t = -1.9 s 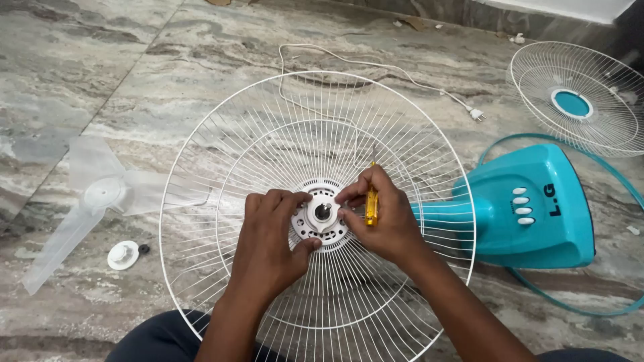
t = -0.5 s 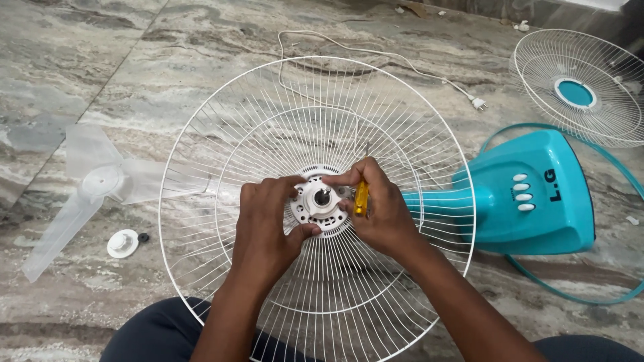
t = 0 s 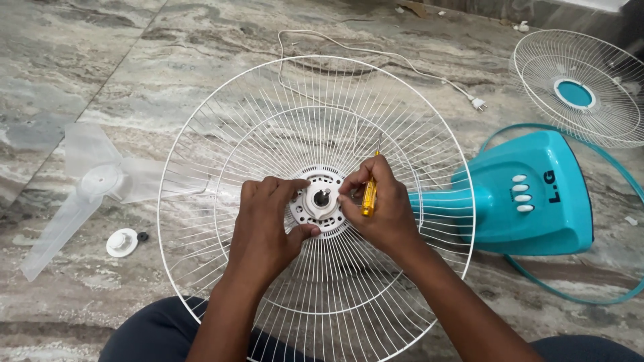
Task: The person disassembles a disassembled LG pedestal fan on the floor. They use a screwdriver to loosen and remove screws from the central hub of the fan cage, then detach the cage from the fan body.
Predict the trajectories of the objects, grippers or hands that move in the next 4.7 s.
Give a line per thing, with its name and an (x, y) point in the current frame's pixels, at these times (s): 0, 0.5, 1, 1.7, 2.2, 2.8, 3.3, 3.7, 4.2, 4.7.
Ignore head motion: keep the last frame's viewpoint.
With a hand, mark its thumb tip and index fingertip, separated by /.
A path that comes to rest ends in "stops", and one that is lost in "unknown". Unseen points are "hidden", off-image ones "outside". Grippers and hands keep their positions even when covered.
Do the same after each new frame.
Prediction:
yellow-handled screwdriver: (370, 192) (376, 191) (363, 196) (372, 193) (377, 193) (370, 193) (366, 191) (362, 192) (360, 192) (371, 170)
left hand: (319, 235)/(303, 187) (319, 237)/(302, 188) (320, 234)/(299, 217) (318, 238)/(304, 186) (319, 238)/(300, 194) (319, 237)/(305, 169) (319, 235)/(298, 198) (317, 236)/(300, 207) (318, 234)/(300, 173) (319, 233)/(305, 182)
right hand: (342, 198)/(360, 180) (345, 195)/(362, 183) (344, 210)/(355, 184) (342, 196)/(359, 182) (351, 192)/(364, 183) (351, 200)/(358, 182) (348, 201)/(358, 180) (338, 214)/(352, 181) (337, 204)/(350, 180) (359, 181)/(353, 153)

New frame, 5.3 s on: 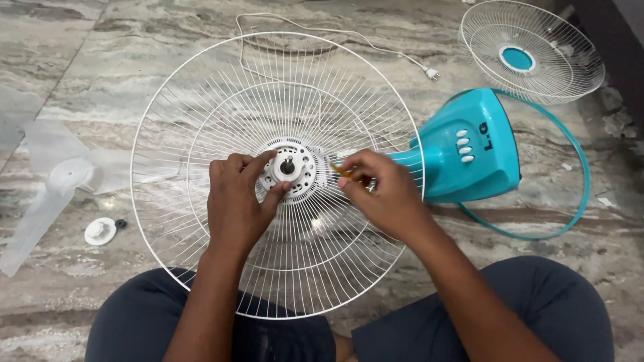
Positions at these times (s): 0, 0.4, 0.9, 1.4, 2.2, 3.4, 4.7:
yellow-handled screwdriver: (345, 172) (448, 190) (404, 221) stops
left hand: (288, 187)/(273, 155) (288, 187)/(270, 155) (285, 187)/(265, 156) (283, 187)/(263, 157) (293, 192)/(267, 155) (292, 201)/(263, 175) (299, 202)/(270, 190)
right hand: (338, 179)/(342, 168) (438, 186)/(443, 179) (402, 217)/(416, 214) (396, 210)/(403, 197) (314, 161)/(313, 150) (310, 183)/(310, 151) (314, 176)/(309, 147)

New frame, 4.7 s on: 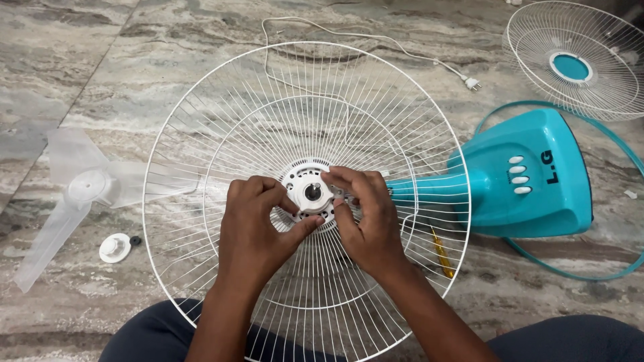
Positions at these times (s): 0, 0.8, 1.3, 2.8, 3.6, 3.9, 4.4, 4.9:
left hand: (321, 227)/(290, 214) (327, 234)/(292, 175) (328, 233)/(296, 192) (325, 242)/(287, 205) (324, 237)/(288, 198) (326, 234)/(292, 218) (322, 236)/(288, 208) (314, 219)/(300, 179)
right hand: (339, 200)/(333, 169) (342, 201)/(337, 174) (340, 201)/(336, 174) (344, 205)/(340, 167) (343, 205)/(340, 167) (343, 206)/(340, 169) (342, 205)/(340, 167) (328, 213)/(326, 170)

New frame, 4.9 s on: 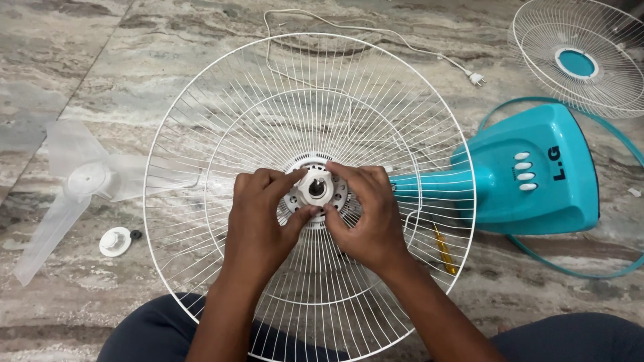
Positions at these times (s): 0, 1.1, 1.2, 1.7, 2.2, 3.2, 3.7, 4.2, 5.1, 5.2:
white plastic ring lock nut: (317, 188) (318, 186) (318, 185) (315, 177) (315, 170) (154, 222) (25, 229) (36, 275) (101, 255) (99, 257)
left hand: (316, 214)/(302, 174) (312, 195)/(305, 170) (313, 196)/(306, 169) (308, 190)/(300, 172) (308, 182)/(302, 164) (207, 195)/(186, 166) (109, 197)/(83, 180) (62, 268)/(37, 269) (132, 247)/(122, 228) (123, 243)/(117, 220)
right hand: (330, 209)/(328, 165) (334, 200)/(321, 166) (330, 198)/(322, 164) (331, 192)/(330, 163) (333, 190)/(331, 161) (313, 227)/(307, 194) (308, 235)/(299, 208) (304, 240)/(294, 214) (303, 239)/(295, 217) (303, 240)/(295, 220)

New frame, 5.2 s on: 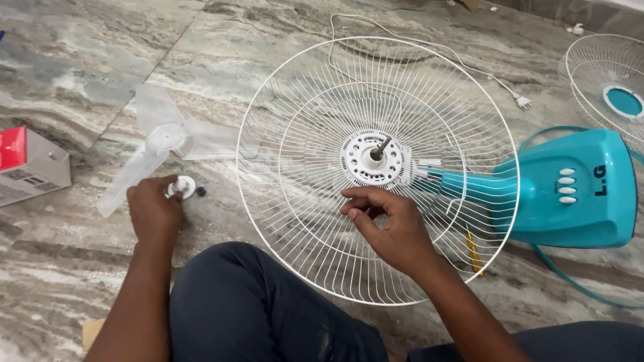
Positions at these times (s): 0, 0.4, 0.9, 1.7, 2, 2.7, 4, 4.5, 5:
white plastic ring lock nut: (173, 196) (167, 199) (158, 203) stops
white wire fan cage with perforated white hub: (375, 159) (375, 159) (375, 159) (375, 159) (375, 159) (375, 159) (369, 157) (370, 152) (382, 138)
left hand: (177, 197)/(175, 176) (170, 190)/(157, 172) (169, 150)/(152, 140) (357, 183)/(345, 147) (363, 197)/(345, 155) (321, 171)/(302, 131) (234, 146)/(245, 152) (231, 142)/(242, 145) (233, 145)/(237, 133)
right hand: (350, 214)/(344, 195) (349, 212)/(344, 196) (348, 213)/(341, 198) (398, 187)/(396, 169) (387, 189)/(396, 155) (413, 182)/(421, 156) (492, 180)/(499, 156) (493, 177)/(505, 152) (527, 159)/(532, 143)

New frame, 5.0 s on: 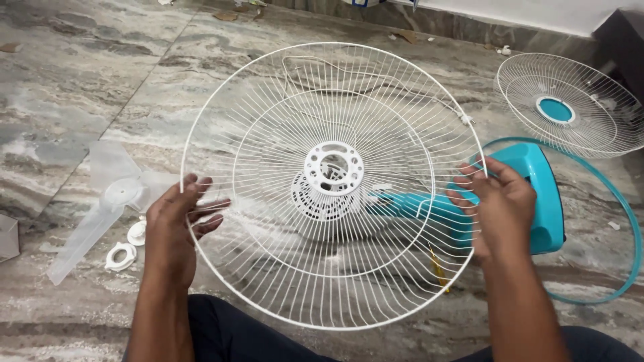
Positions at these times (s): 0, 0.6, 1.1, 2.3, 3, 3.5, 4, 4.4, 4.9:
white wire fan cage with perforated white hub: (334, 168) (327, 146) (287, 100) (228, 87) (222, 98) (225, 105) stops
left hand: (190, 187)/(197, 174) (191, 206)/(215, 178) (189, 194)/(202, 174) (219, 159)/(206, 156) (213, 159)/(220, 168) (226, 160)/(238, 181) (307, 176)/(307, 161) (337, 223)/(316, 173) (338, 235)/(299, 163)
right hand: (474, 174)/(477, 158) (490, 160)/(462, 151) (394, 188)/(408, 153) (330, 221)/(340, 177) (323, 223)/(333, 180) (325, 221)/(333, 179) (376, 196)/(373, 191) (416, 265)/(423, 255) (385, 254)/(386, 245)

